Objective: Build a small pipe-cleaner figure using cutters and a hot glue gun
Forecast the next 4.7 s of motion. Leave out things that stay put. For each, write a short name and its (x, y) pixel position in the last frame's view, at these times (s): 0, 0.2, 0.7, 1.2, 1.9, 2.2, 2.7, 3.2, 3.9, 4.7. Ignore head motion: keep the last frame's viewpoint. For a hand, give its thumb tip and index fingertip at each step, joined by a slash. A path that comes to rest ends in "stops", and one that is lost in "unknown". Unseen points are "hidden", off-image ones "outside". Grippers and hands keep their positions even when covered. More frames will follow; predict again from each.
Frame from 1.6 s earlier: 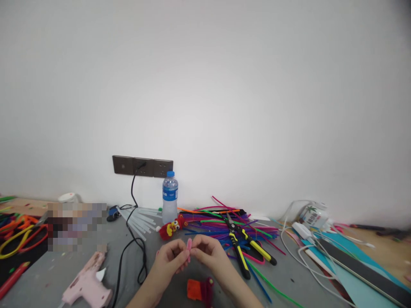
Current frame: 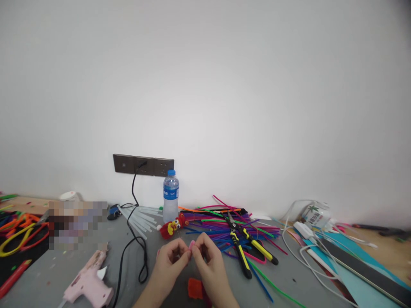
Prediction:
small pink pipe-cleaner piece: (192, 245) (190, 245) (194, 256) (191, 243) (189, 247) (188, 249) (190, 247) (202, 231) (213, 230) (204, 226)
orange and magenta pipe-cleaner figure body: (198, 290) (198, 290) (198, 290) (198, 290) (198, 290) (198, 290) (198, 290) (198, 290) (199, 290) (185, 234)
left hand: (194, 248)/(186, 261) (193, 249)/(185, 260) (195, 255)/(187, 264) (189, 246)/(187, 243) (186, 247)/(186, 251) (183, 248)/(186, 253) (187, 247)/(188, 251) (196, 262)/(194, 265) (195, 305)/(196, 284) (189, 242)/(179, 240)
right hand: (191, 241)/(197, 255) (193, 241)/(194, 248) (189, 260)/(194, 259) (194, 243)/(199, 249) (189, 247)/(193, 252) (188, 252)/(194, 261) (191, 245)/(192, 256) (203, 231)/(202, 240) (213, 226)/(213, 235) (205, 232)/(205, 231)

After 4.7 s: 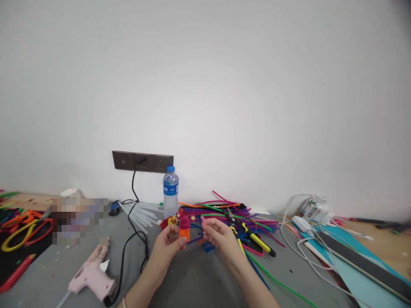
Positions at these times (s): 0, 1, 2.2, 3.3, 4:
small pink pipe-cleaner piece: (203, 220) (197, 231) (199, 225) (201, 226) (205, 228)
right hand: (204, 226)/(205, 225) (199, 235)/(198, 230) (203, 225)/(205, 227) (205, 224)/(206, 230) (207, 224)/(210, 232)

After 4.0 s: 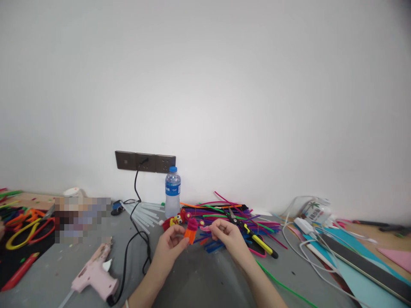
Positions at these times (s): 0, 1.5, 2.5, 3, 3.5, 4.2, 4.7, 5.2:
small pink pipe-cleaner piece: (207, 228) (202, 227) (201, 227) (205, 227) (194, 249) stops
orange and magenta pipe-cleaner figure body: (191, 229) (193, 231) (193, 231) (187, 227) (183, 227) (183, 226) (185, 227) (182, 225)
pink hot glue gun: (94, 272) (94, 272) (94, 272) (94, 272) (94, 272) (94, 272) (94, 272) (92, 256)
left hand: (190, 237)/(186, 236) (193, 239)/(187, 237) (192, 240)/(187, 235) (188, 234)/(184, 226) (183, 234)/(183, 227) (184, 228)/(190, 225) (185, 230)/(184, 232) (184, 228)/(182, 229)
right hand: (210, 225)/(212, 233) (207, 223)/(206, 227) (206, 224)/(206, 229) (205, 227)/(204, 223) (194, 251)/(195, 251) (196, 242)/(204, 242) (122, 267)/(124, 263) (90, 279)/(106, 248)

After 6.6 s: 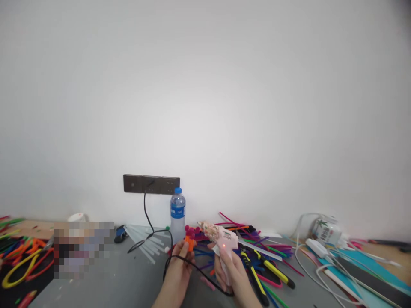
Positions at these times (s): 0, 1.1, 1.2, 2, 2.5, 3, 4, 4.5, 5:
right hand: (221, 247)/(209, 249) (213, 250)/(205, 259) (213, 251)/(204, 259) (213, 251)/(206, 263) (214, 250)/(208, 263) (213, 250)/(207, 261) (212, 251)/(207, 264) (212, 251)/(210, 268) (210, 252)/(214, 278)

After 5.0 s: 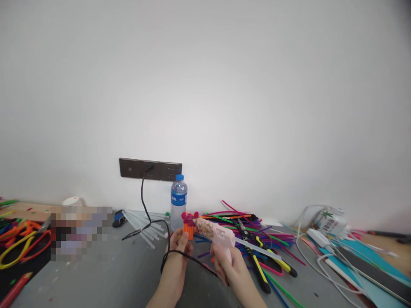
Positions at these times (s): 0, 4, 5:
pink hot glue gun: (219, 235) (82, 296) (82, 296)

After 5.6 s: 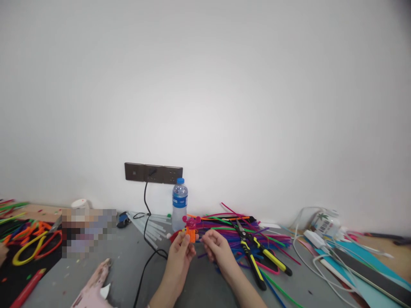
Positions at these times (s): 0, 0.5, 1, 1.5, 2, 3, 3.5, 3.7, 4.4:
small pink pipe-cleaner piece: (201, 239) (209, 227) (205, 227) (200, 231) (202, 230) (202, 230) (203, 231) stops
orange and magenta pipe-cleaner figure body: (191, 229) (192, 232) (192, 231) (194, 233) (195, 233) (197, 235) stops
left hand: (189, 235)/(190, 236) (195, 239)/(192, 234) (194, 238)/(192, 236) (196, 238)/(195, 235) (197, 238)/(195, 236) (199, 240)/(197, 237) stops
right hand: (203, 233)/(204, 239) (211, 229)/(212, 229) (208, 230)/(209, 238) (205, 233)/(206, 242) (207, 231)/(208, 242) (205, 231)/(209, 244) stops

